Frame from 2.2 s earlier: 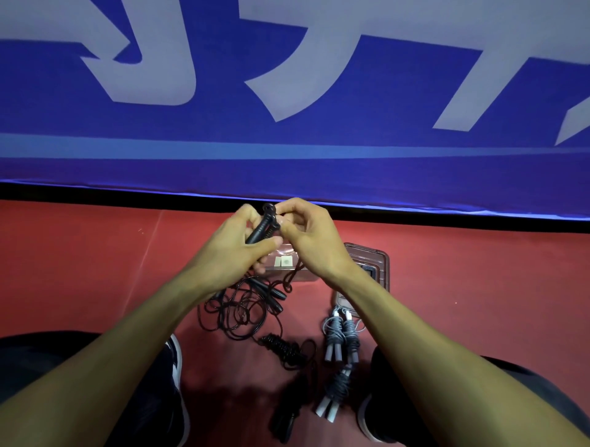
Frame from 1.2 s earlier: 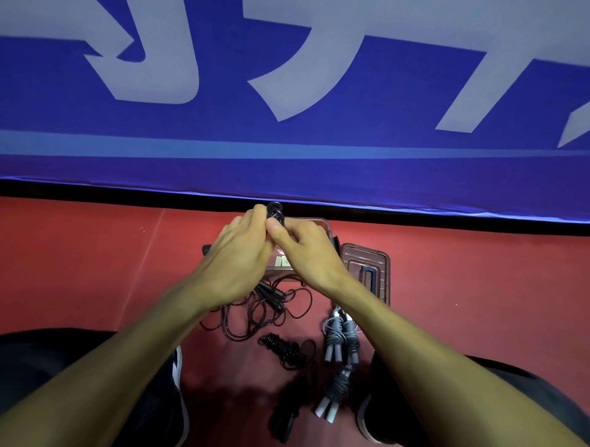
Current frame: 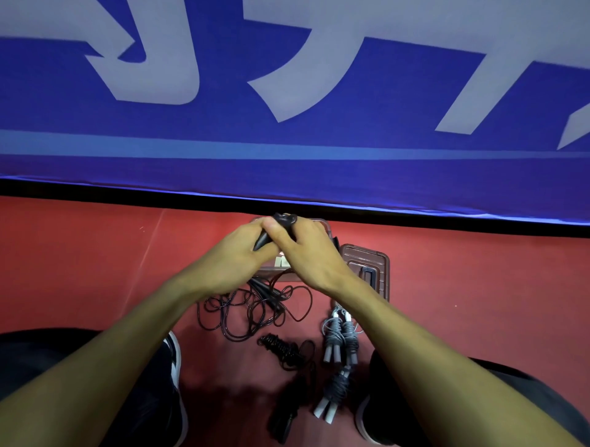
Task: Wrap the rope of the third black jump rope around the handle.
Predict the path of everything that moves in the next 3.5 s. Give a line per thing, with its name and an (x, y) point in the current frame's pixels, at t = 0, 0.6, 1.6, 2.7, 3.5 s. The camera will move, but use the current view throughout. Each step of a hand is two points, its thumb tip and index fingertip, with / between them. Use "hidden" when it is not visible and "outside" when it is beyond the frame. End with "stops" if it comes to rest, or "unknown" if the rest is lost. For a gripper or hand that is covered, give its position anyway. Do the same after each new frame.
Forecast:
black jump rope: (267, 234) (260, 226) (267, 220) (258, 218) (264, 230)
left hand: (284, 240)/(300, 235) (274, 234)/(267, 243) (268, 213)/(274, 236) (269, 218)/(277, 232) (285, 232)/(269, 233)
right hand: (266, 218)/(269, 246) (265, 216)/(277, 245) (283, 204)/(277, 241) (267, 210)/(270, 238) (276, 214)/(276, 245)

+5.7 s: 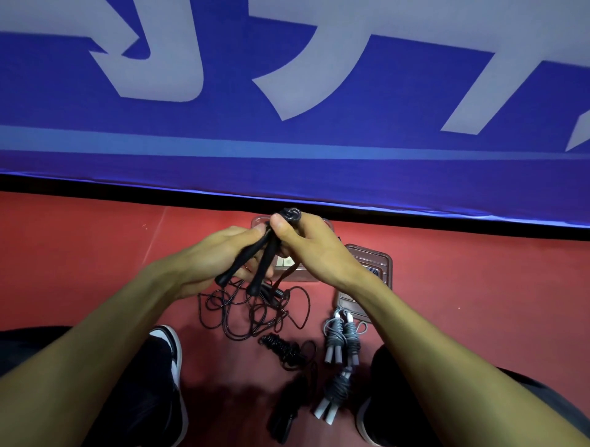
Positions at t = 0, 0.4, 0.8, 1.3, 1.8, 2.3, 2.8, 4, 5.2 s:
black jump rope: (271, 240) (276, 238) (274, 228) (280, 232) (259, 225) (274, 212) (259, 230) (275, 212) (272, 212)
right hand: (271, 216)/(273, 245) (276, 212)/(279, 240) (284, 199)/(297, 240) (283, 210)/(284, 228) (265, 225)/(280, 256) (277, 211)/(280, 246) (268, 223)/(274, 253) (279, 206)/(280, 253) (280, 208)/(282, 254)

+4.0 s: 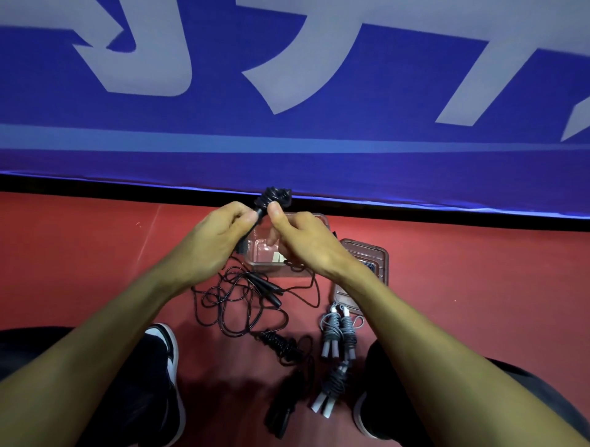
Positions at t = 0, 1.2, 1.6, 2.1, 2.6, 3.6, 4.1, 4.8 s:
black jump rope: (265, 207) (261, 208) (251, 221) (257, 225) (251, 214) (246, 223) (244, 210) (235, 221)
left hand: (256, 210)/(259, 230) (265, 220)/(278, 219) (275, 235)/(271, 218) (255, 208)/(270, 231) (269, 223)/(272, 226) (266, 237)/(253, 217) (255, 214)/(261, 222) (264, 234)/(252, 219)
right hand: (268, 202)/(271, 249) (269, 203)/(273, 250) (268, 206)/(270, 256) (261, 218)/(288, 261) (266, 210)/(293, 252) (281, 246)/(296, 256) (276, 218)/(278, 250) (266, 237)/(276, 268)

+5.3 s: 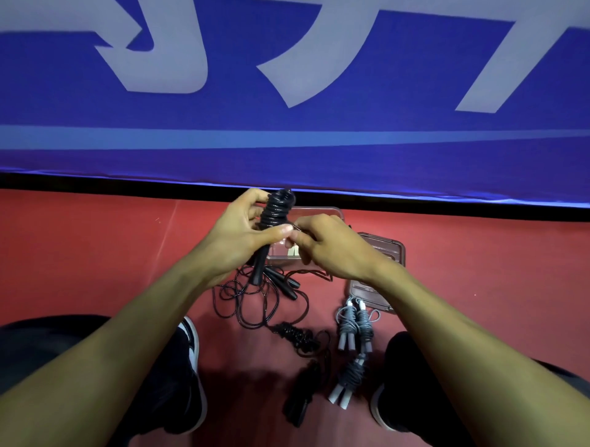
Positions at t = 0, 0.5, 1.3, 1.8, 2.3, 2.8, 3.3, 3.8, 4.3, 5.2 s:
black jump rope: (273, 219) (260, 212) (258, 217) (274, 222) (270, 223) (283, 235) (280, 238) (265, 221) (274, 215) (282, 222)
left hand: (293, 230)/(284, 207) (289, 217)/(279, 207) (286, 227)/(272, 209) (293, 233)/(287, 223) (298, 227)/(283, 220) (304, 244)/(296, 236) (300, 250)/(287, 237) (298, 221)/(280, 222) (281, 217)/(286, 208) (283, 220)/(296, 210)
right hand: (290, 229)/(296, 247) (285, 226)/(297, 247) (283, 235)/(294, 258) (289, 236)/(298, 254) (286, 240)/(300, 258) (299, 242)/(303, 257) (302, 249)/(301, 259) (271, 254)/(293, 262) (283, 220)/(306, 247) (291, 230)/(299, 228)

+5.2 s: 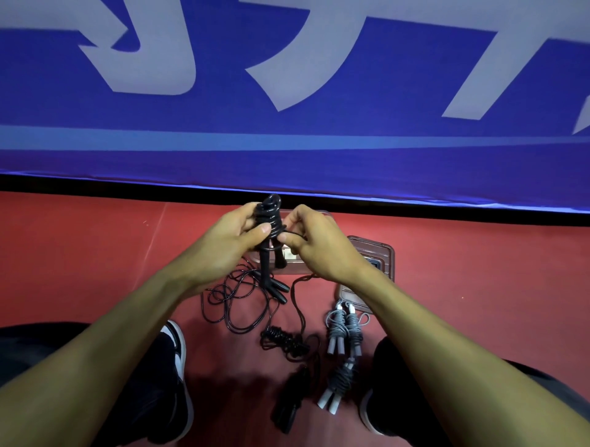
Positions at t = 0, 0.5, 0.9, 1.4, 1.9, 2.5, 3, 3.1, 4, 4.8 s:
black jump rope: (268, 226) (263, 224) (261, 215) (266, 232) (264, 233) (263, 229) (254, 220) (250, 220) (253, 225) (260, 223)
left hand: (269, 224)/(283, 214) (263, 214)/(269, 209) (273, 213)/(272, 207) (268, 214)/(282, 210) (282, 245)/(272, 229) (268, 212)/(280, 220) (274, 225)/(275, 214) (277, 222)/(275, 219) (288, 226)/(271, 214) (287, 223)/(277, 218)
right hand: (278, 235)/(286, 232) (278, 231)/(283, 232) (278, 233)/(282, 248) (253, 255)/(272, 259) (252, 259)/(253, 249) (257, 241)/(288, 257) (260, 239)/(281, 254) (250, 243)/(268, 252) (252, 250)/(265, 255) (254, 249)/(264, 248)

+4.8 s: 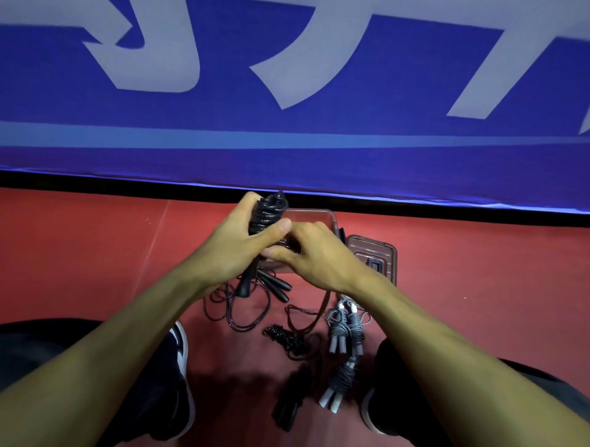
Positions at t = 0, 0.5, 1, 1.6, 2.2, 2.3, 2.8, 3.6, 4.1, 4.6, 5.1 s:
left hand: (292, 221)/(281, 216) (289, 225)/(279, 208) (277, 200)/(273, 203) (283, 221)/(286, 213) (265, 201)/(284, 205) (267, 205)/(282, 208) (291, 223)/(271, 214) (277, 207)/(278, 206) (277, 218)/(264, 196) (280, 215)/(267, 200) (289, 234)/(270, 208)
right hand: (258, 247)/(268, 247) (266, 248)/(275, 254) (265, 232)/(269, 263) (274, 241)/(298, 259) (265, 236)/(276, 256) (270, 225)/(284, 258) (254, 250)/(269, 255) (265, 231)/(285, 257) (273, 222)/(296, 255) (268, 230)/(285, 262) (254, 252)/(264, 266)

